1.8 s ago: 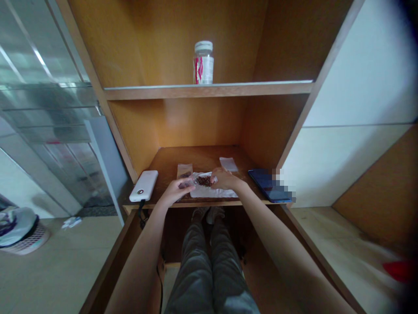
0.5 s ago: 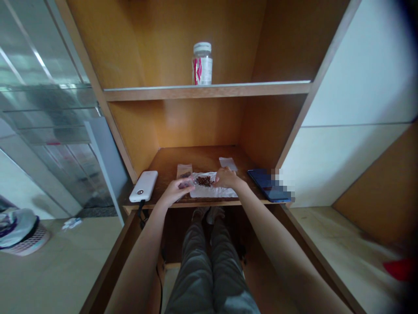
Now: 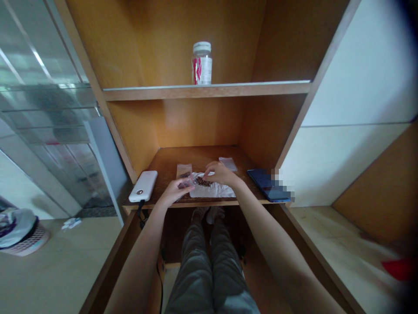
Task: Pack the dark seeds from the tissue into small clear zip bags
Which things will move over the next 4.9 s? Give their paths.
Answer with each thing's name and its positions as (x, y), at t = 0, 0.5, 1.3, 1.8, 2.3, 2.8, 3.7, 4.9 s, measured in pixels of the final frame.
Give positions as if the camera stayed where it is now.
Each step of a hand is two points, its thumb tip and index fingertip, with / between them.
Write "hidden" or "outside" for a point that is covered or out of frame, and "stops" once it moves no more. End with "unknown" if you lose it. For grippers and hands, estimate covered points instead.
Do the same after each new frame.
left hand: (194, 188)/(194, 180) (193, 187)/(194, 182) (186, 181)/(188, 180) stops
right hand: (204, 179)/(205, 179) (192, 180)/(191, 181) (194, 171)/(195, 171) (192, 174)/(192, 170) (188, 179)/(187, 179) stops

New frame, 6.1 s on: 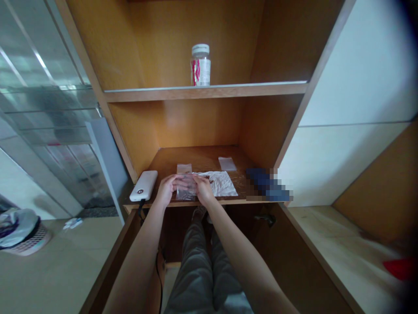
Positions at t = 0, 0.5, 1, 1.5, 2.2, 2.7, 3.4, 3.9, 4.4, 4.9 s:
small clear zip bag: (186, 187) (182, 177) (184, 169) stops
left hand: (179, 176)/(183, 177) (175, 176)/(176, 174) (186, 167)/(181, 159) (189, 171)/(184, 162) (177, 163)/(176, 161) (174, 173)/(177, 176) stops

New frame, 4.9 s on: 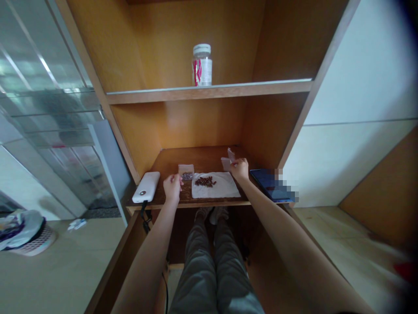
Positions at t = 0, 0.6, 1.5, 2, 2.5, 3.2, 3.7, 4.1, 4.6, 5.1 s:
small clear zip bag: (231, 157) (200, 167) (195, 173) (194, 180) (192, 185) (192, 186) (193, 186) (192, 185) (192, 184) (192, 181)
left hand: (179, 176)/(181, 180) (179, 176)/(182, 179) (186, 167)/(188, 172) (191, 174)/(192, 176) (192, 180)/(192, 185) (191, 186)/(193, 188) (191, 187)/(192, 189) (189, 185)/(190, 188) (188, 182)/(188, 182) (194, 190)/(194, 172)
right hand: (234, 164)/(232, 165) (205, 174)/(206, 174) (200, 179)/(201, 182) (199, 177)/(197, 177) (194, 182)/(192, 186) (195, 186)/(194, 188) (196, 185)/(197, 187) (199, 183)/(198, 183) (198, 181)/(194, 180) (194, 181)/(195, 178)

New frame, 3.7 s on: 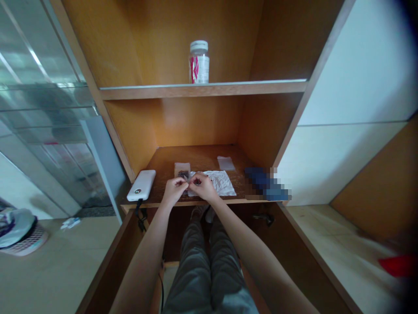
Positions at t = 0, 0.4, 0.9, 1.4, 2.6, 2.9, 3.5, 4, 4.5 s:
left hand: (186, 185)/(188, 188) (184, 184)/(185, 187) (184, 180)/(184, 181) (190, 189)/(189, 171) (193, 185)/(191, 174) stops
right hand: (191, 184)/(192, 186) (194, 181)/(194, 181) (194, 179)/(190, 178) (190, 180)/(191, 177) (204, 166)/(202, 166) (213, 180)/(209, 181) (213, 180)/(211, 182) (191, 174)/(190, 176) (208, 185)/(209, 185)

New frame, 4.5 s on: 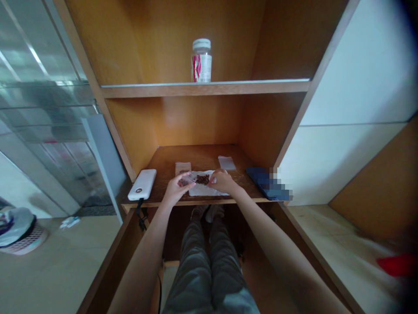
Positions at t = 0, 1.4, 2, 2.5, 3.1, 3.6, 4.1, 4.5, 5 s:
right hand: (209, 185)/(211, 185) (208, 175)/(208, 176) (202, 174)/(202, 175) (206, 172)/(204, 174) (208, 177)/(208, 176) (191, 177)/(190, 176) (200, 180)/(201, 179) (201, 178)/(200, 180) (190, 178)/(188, 179)

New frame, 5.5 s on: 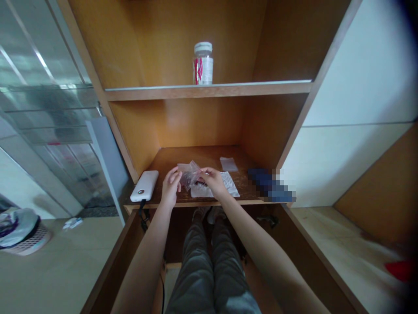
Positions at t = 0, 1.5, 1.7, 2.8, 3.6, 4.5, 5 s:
small clear zip bag: (189, 175) (190, 188) (191, 187) (190, 190) (192, 190) (194, 188) (193, 187)
left hand: (182, 174)/(180, 168) (189, 178)/(190, 181) (188, 178)/(190, 179) (189, 180)/(190, 182) (189, 181)/(191, 182) (189, 181)/(189, 183) (187, 179)/(188, 180)
right hand: (198, 171)/(198, 173) (196, 177)/(196, 180) (197, 177)/(196, 180) (194, 180)/(192, 181) (195, 179)/(195, 181) (196, 179)/(197, 181) (199, 175)/(197, 179)

